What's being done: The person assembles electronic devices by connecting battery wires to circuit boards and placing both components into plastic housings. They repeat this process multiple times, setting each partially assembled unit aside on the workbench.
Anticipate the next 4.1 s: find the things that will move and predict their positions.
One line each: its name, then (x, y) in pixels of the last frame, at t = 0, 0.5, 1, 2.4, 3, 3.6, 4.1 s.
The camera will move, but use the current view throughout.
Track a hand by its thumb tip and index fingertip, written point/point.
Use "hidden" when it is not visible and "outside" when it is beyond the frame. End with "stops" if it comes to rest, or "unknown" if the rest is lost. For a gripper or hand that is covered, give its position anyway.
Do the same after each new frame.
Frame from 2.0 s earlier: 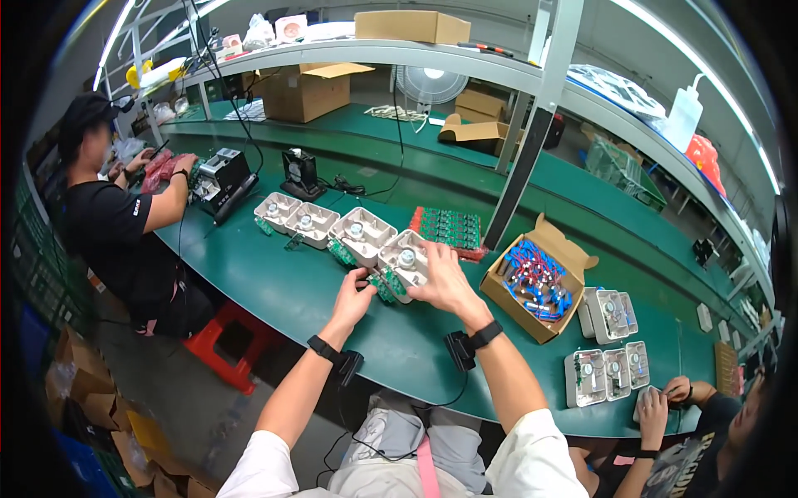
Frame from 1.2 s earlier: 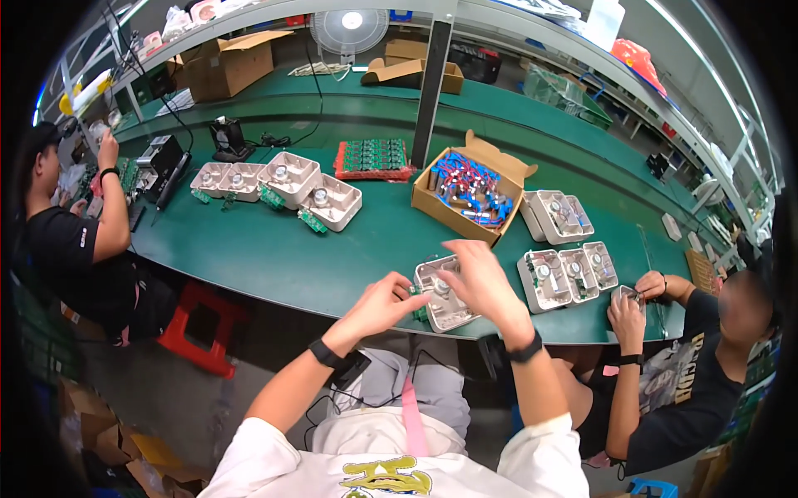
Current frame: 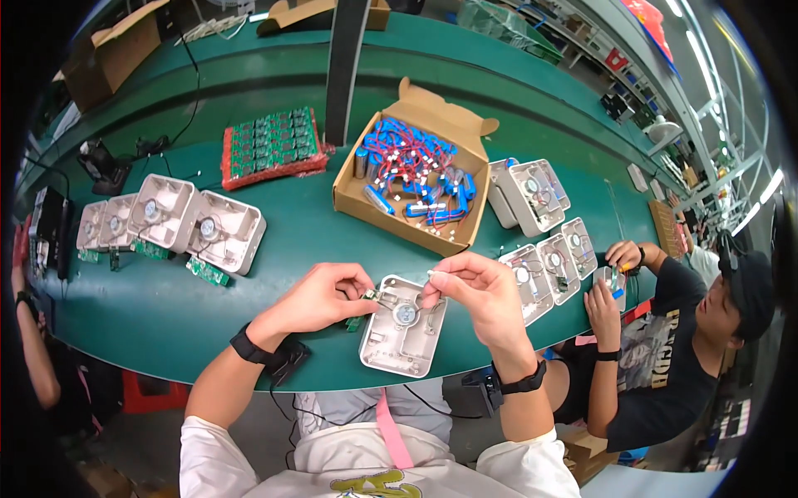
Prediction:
small green circuit board: (364, 306) (373, 294) stops
blue battery with wire lead: hidden hidden hidden (422, 238) (429, 296) hidden hidden
right hand: (434, 277)/(430, 273) (400, 293)/(402, 289) (395, 298)/(399, 294) (483, 175)/(472, 153) (479, 274)/(481, 270) (402, 299)/(403, 295) (397, 298)/(398, 297)

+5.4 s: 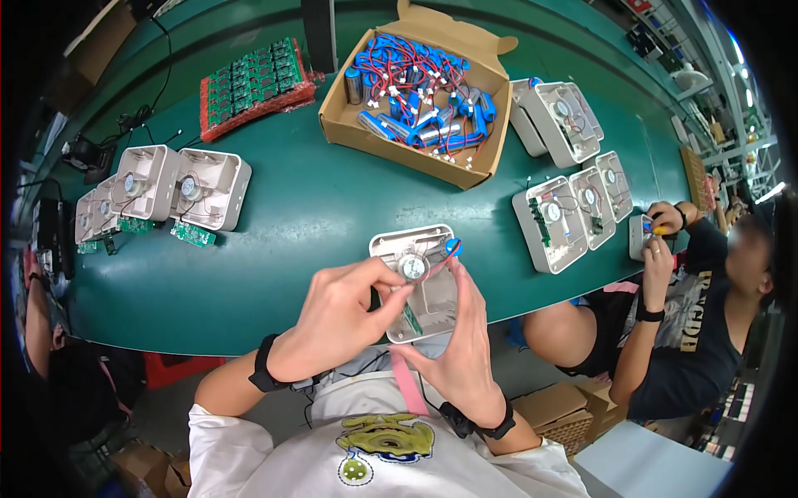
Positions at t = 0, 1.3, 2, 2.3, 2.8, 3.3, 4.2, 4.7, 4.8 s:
white plastic housing with speaker: (416, 281) (546, 203) (566, 207) stops
white plastic housing with speaker: (208, 189) (208, 189) (208, 189) (282, 193) (318, 198) (327, 195) (386, 240) (444, 251) (444, 251)
white plastic housing with speaker: (145, 182) (145, 182) (145, 182) (202, 194) (226, 190) (255, 197) stops
white plastic housing with speaker: (106, 205) (106, 205) (106, 205) (144, 220) (155, 222) (189, 232) stops
white plastic housing with speaker: (86, 218) (86, 218) (102, 210) (118, 206) (124, 210) (110, 223) (154, 213) stops
small green circuit board: (193, 234) (193, 234) (193, 234) (193, 234) (193, 234) (193, 234) (193, 234) (362, 271) (365, 270)
blue battery with wire lead: (443, 251) (554, 181) (573, 176) stops
left hand: (405, 293)/(398, 287) (150, 227)/(150, 228) (124, 214)/(117, 211) (145, 217)/(139, 212) (143, 234)/(142, 227) (117, 260)/(111, 253) (167, 312)/(166, 287) (365, 280)/(354, 256) (369, 275)/(359, 254)
right hand: (397, 345)/(462, 267) (536, 220)/(557, 190) (293, 224)/(268, 163) (324, 226)/(307, 172) (352, 254)/(341, 194) (349, 257)/(343, 205) (410, 295)/(399, 270) (407, 256)/(383, 247) (422, 245)/(405, 231)

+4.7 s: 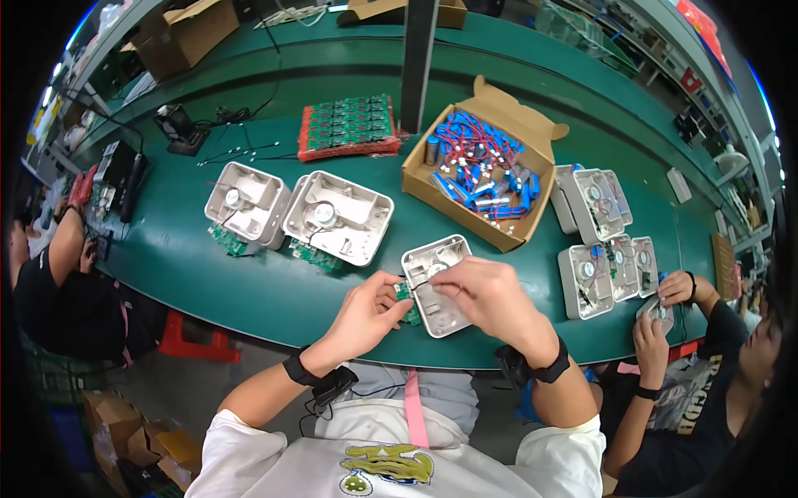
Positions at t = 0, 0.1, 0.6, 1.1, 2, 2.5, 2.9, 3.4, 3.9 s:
small green circuit board: (407, 303) (411, 300) (451, 276) stops
left hand: (408, 309)/(403, 288) (412, 305)/(407, 287) (440, 284)/(438, 269) (444, 289)/(444, 276) (447, 290)/(456, 271) stops
right hand: (448, 292)/(432, 280) (462, 284)/(452, 270) (507, 270)/(504, 263) (515, 264)/(510, 260) (469, 279)/(473, 280) (471, 280)/(474, 283) (469, 281)/(471, 284) (473, 278)/(474, 278) (495, 218)/(485, 208)

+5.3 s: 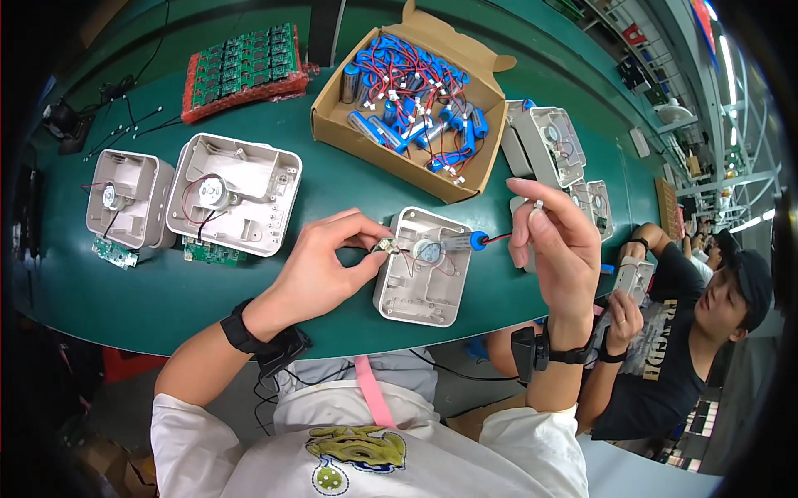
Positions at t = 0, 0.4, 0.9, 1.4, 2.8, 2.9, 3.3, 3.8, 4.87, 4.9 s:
white plastic housing with speaker: (424, 266) (424, 266) (424, 266) (424, 266) (424, 266) (424, 266) (402, 269) (405, 265) (512, 228) (514, 226)
small green circuit board: (383, 247) (383, 246) (391, 242) (391, 249) (372, 278) (381, 283) (407, 306) (407, 307) (522, 257) (523, 256)
blue battery with wire lead: (464, 242) (472, 242) hidden hidden (445, 238) (446, 241) (426, 242) (436, 257) (525, 218) (526, 215)
left hand: (381, 259)/(391, 238) (383, 261)/(392, 237) (387, 253)/(382, 240) (383, 257)/(387, 242) (377, 248)/(372, 243) (377, 250)/(370, 250) (390, 289)/(378, 296) (388, 306)/(387, 294) (153, 244)/(150, 217) (157, 243)/(153, 214)
right hand: (534, 216)/(510, 180) (530, 214)/(508, 180) (412, 255)/(418, 249) (407, 255)/(413, 255) (445, 261)/(464, 218) (448, 287)/(476, 234) (406, 334)/(437, 284) (395, 333)/(434, 289) (501, 256)/(535, 236) (497, 257)/(534, 234)

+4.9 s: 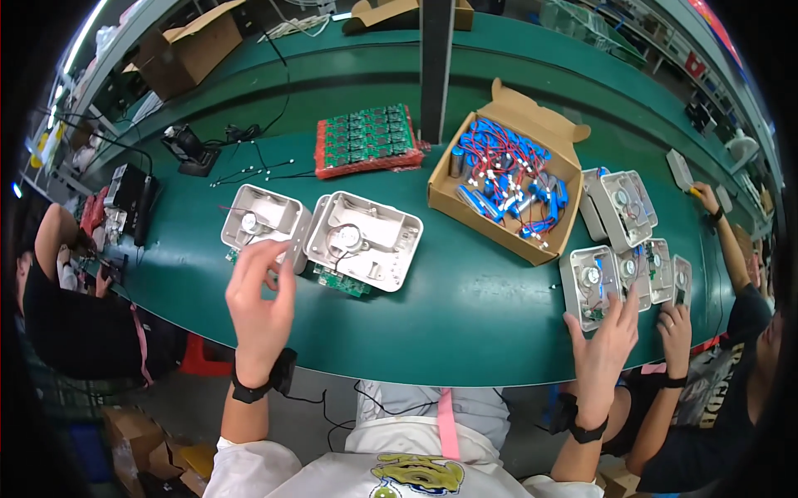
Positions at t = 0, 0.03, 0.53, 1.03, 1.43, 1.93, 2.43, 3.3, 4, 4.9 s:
white plastic housing with speaker: (364, 240) (364, 240) (359, 241) (491, 329) (496, 333) stops
small green circuit board: (342, 281) (342, 281) (343, 285) (444, 326) (462, 303) (465, 304) (466, 304) (465, 305) (466, 305) (474, 310)
left hand: (290, 266)/(292, 245) (293, 266)/(294, 243) (334, 284)/(317, 272) (446, 322)/(446, 301) (466, 313)/(471, 297) (469, 314)/(470, 299) stops
right hand: (579, 312)/(608, 293) (574, 312)/(605, 290) (383, 244)/(387, 210) (488, 348)/(524, 319) (508, 328)/(520, 296) (516, 318)/(514, 310) (533, 314)/(530, 308) (537, 309)/(537, 301) (549, 293)/(541, 294) (495, 307)/(493, 313)

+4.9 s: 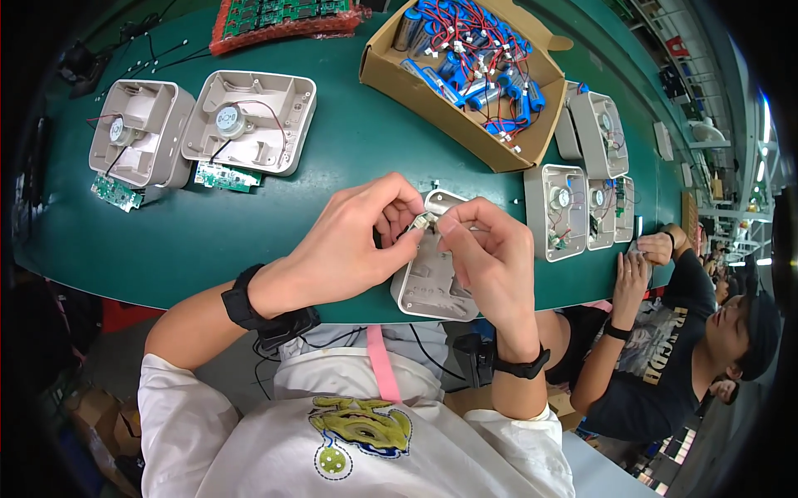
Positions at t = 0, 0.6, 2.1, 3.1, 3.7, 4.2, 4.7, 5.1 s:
left hand: (412, 236)/(412, 215) (408, 238)/(414, 224) (409, 225)/(409, 219) (449, 215)/(440, 204) (464, 210)/(453, 199) (465, 214)/(454, 200) (458, 243)/(463, 214) (421, 233)/(427, 218)
right hand: (448, 223)/(443, 229) (441, 226)/(437, 233) (416, 233)/(433, 221) (552, 129)/(559, 123) unknown

